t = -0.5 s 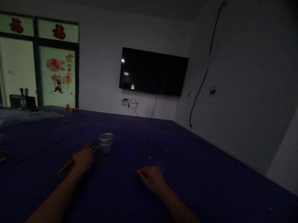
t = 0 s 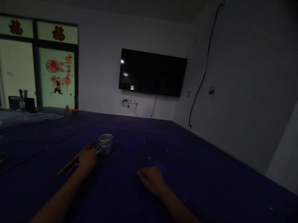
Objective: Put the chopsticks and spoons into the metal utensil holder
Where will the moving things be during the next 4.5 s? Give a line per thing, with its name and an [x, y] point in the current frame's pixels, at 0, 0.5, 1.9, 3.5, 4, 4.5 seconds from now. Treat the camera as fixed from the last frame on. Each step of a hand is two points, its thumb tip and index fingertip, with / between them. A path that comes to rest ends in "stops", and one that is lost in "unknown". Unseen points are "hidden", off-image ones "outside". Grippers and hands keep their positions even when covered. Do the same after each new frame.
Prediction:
left hand: [93, 155]/[94, 157] [93, 156]/[95, 158] [87, 150]/[80, 156] unknown

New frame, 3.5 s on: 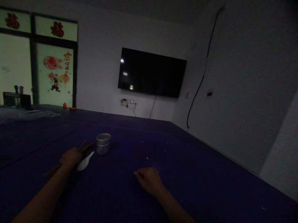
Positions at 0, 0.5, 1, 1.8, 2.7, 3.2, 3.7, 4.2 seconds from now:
bundle of wooden chopsticks: hidden [70, 158] [68, 156] [123, 149] [134, 157] [128, 169] [130, 170] [128, 172]
right hand: [136, 172]/[138, 180] [135, 173]/[137, 179] [135, 174]/[136, 180] [132, 174]/[131, 161] [134, 169]/[130, 176] [133, 171]/[133, 178] [137, 177]/[128, 171] [136, 176]/[127, 169]

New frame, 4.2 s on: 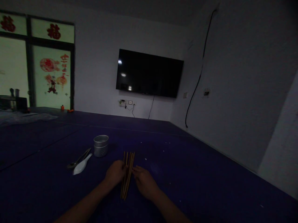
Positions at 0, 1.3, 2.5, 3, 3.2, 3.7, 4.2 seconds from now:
left hand: [126, 166]/[126, 171] [128, 172]/[131, 172] [129, 172]/[133, 167] [129, 170]/[132, 166] [128, 170]/[132, 164] [129, 169]/[133, 167] [130, 170]/[134, 167]

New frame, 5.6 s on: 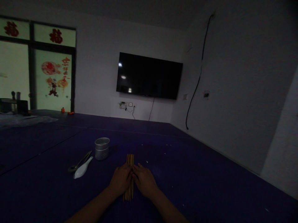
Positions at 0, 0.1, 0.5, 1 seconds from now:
right hand: [133, 175]/[129, 168] [133, 175]/[130, 168] [133, 177]/[130, 169] [132, 182]/[129, 171]

